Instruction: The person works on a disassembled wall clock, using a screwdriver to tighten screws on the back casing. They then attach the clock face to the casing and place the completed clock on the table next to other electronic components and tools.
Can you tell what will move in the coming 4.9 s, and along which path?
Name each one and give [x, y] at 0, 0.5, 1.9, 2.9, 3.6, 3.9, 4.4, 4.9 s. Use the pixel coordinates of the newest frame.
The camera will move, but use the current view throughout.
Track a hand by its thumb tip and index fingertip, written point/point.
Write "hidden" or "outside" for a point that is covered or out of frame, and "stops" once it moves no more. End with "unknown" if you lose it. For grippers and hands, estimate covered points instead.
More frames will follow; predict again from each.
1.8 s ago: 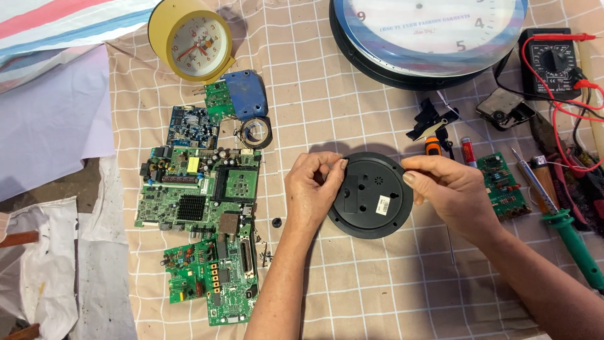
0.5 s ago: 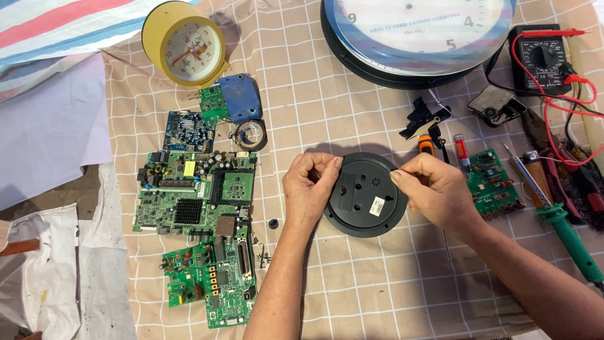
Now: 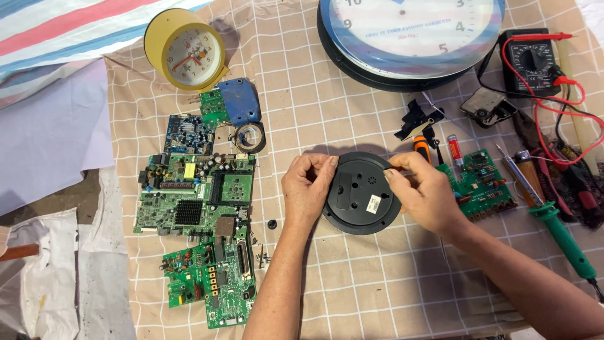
round black clock back cover: [361, 194] [362, 191] [366, 180] [372, 171] [386, 156] [382, 168] [367, 170] [367, 173]
small dark round clock with cream face: [361, 196] [362, 194] [363, 186] stops
left hand: [333, 157]/[330, 161] [321, 158]/[325, 177] [325, 157]/[337, 151] [322, 158]/[330, 148] [324, 159]/[330, 148] [324, 158]/[330, 147] [324, 155]/[331, 146] [317, 150]/[330, 146]
right hand: [387, 175]/[386, 166] [382, 181]/[381, 155] [355, 229]/[362, 219] [397, 153]/[392, 153] [410, 148]/[404, 135] [405, 156]/[401, 146] [395, 164]/[397, 147] [400, 167]/[396, 147]

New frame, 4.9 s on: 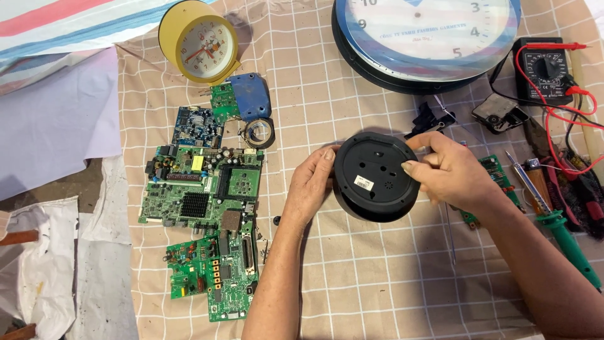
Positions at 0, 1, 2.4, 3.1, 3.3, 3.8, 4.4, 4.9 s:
left hand: [330, 148]/[342, 145] [341, 160]/[344, 148] [353, 169]/[344, 148] [340, 157]/[336, 140] [339, 157]/[335, 141] [344, 159]/[336, 146] [359, 174]/[341, 145] [352, 163]/[342, 146]
right hand: [410, 168]/[408, 148] [418, 151]/[424, 147] [395, 160]/[390, 144] [383, 174]/[383, 138] [386, 171]/[387, 138] [394, 156]/[396, 140] [405, 174]/[409, 156] [404, 164]/[412, 170]

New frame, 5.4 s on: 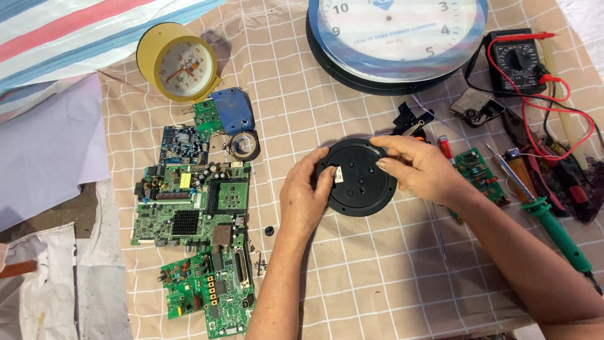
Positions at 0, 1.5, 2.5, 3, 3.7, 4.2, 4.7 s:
round black clock back cover: [357, 177] [356, 171] [349, 174] [346, 180] [345, 171] stops
small dark round clock with cream face: [357, 179] [356, 173] [349, 176] [346, 182] [345, 173] stops
left hand: [333, 168]/[326, 147] [334, 169]/[320, 146] [314, 162]/[311, 161] [319, 170]/[311, 156] [318, 169]/[300, 152] [312, 167]/[296, 151] [291, 160]/[288, 151]
right hand: [381, 165]/[373, 142] [374, 158]/[369, 140] [359, 174]/[357, 154] [384, 160]/[384, 158] [487, 98]/[491, 107] [467, 113]/[479, 124] [473, 114]/[473, 113]

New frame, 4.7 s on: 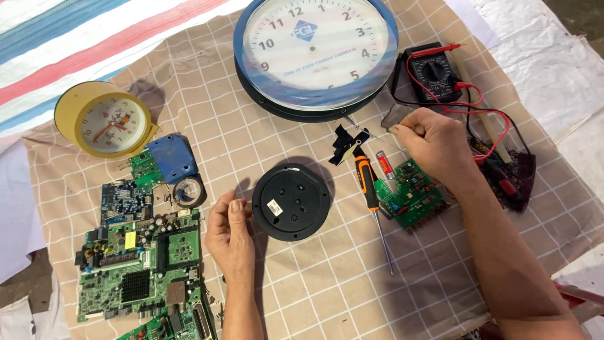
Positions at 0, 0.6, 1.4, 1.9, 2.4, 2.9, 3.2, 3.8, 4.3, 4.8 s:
round black clock back cover: [290, 202] [293, 201] [291, 201] [293, 206] [297, 215] hidden hidden hidden hidden hidden
small dark round clock with cream face: [290, 204] [293, 202] [291, 203] [293, 208] [297, 218] [294, 205] [293, 207] [290, 202] [297, 205] [236, 119]
left hand: [234, 202]/[231, 193] [314, 228]/[245, 182] [311, 223]/[245, 180] [278, 212]/[257, 197] [276, 226]/[263, 193] [267, 228]/[252, 194] [237, 205]/[259, 198] [260, 209]/[247, 191] [265, 204]/[252, 186] [222, 206]/[236, 205]
right hand: [400, 128]/[401, 127] [365, 158]/[365, 154] [322, 190]/[324, 171] [316, 204]/[313, 188] [320, 211]/[312, 179] [321, 212]/[317, 187] [320, 207]/[313, 201] [332, 195]/[320, 160] [318, 207]/[316, 170] [246, 121]/[253, 114]

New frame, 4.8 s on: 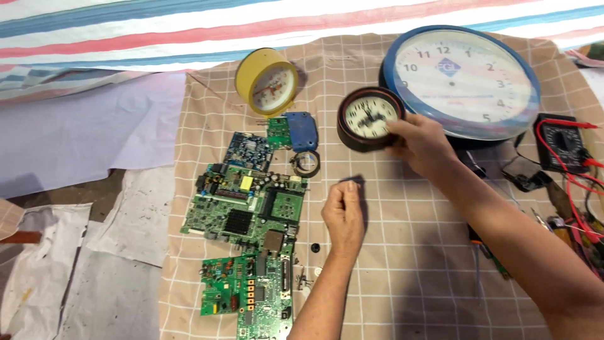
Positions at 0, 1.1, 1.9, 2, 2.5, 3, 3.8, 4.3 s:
small dark round clock with cream face: [371, 119] [342, 112] stops
orange and black screwdriver: [487, 228] [487, 228] [487, 228] [487, 228] [487, 228] [487, 228] [469, 231] [573, 222]
left hand: [348, 183]/[357, 188] [344, 191]/[347, 196] [352, 190]/[355, 194] [352, 190]/[355, 192] [357, 187]/[360, 190] [351, 187]/[353, 188] [367, 198]/[367, 202] [374, 203]/[373, 204]
right hand: [384, 123]/[389, 120] [398, 150]/[391, 147] [482, 175]/[473, 169] [472, 173]/[465, 166] [511, 156]/[513, 146] [527, 161]/[522, 158] [448, 229]/[465, 209] [543, 235]/[554, 215]

